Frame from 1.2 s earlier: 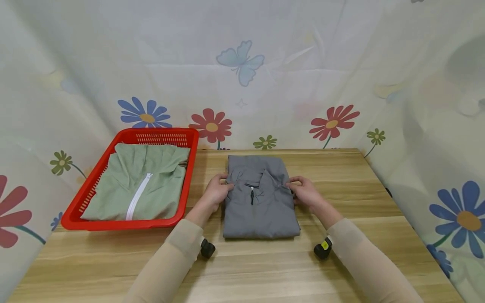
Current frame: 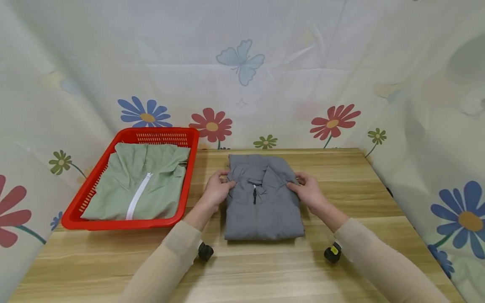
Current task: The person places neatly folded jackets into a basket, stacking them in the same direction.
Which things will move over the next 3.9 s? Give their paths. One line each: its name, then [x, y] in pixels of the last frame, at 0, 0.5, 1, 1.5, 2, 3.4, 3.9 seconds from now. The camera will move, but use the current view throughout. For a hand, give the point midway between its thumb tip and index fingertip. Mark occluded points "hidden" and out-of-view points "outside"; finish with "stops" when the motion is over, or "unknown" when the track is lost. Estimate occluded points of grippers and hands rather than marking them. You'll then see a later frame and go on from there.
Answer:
folded gray jacket: [262, 198] [260, 198] [254, 197] [241, 191] [217, 185] [160, 174] [145, 176]
left hand: [228, 175] [225, 174] [217, 172] [201, 166] [182, 157] [135, 153] [123, 154]
right hand: [282, 178] [283, 173] [277, 170] [264, 160] [245, 155] [196, 153] [190, 159]

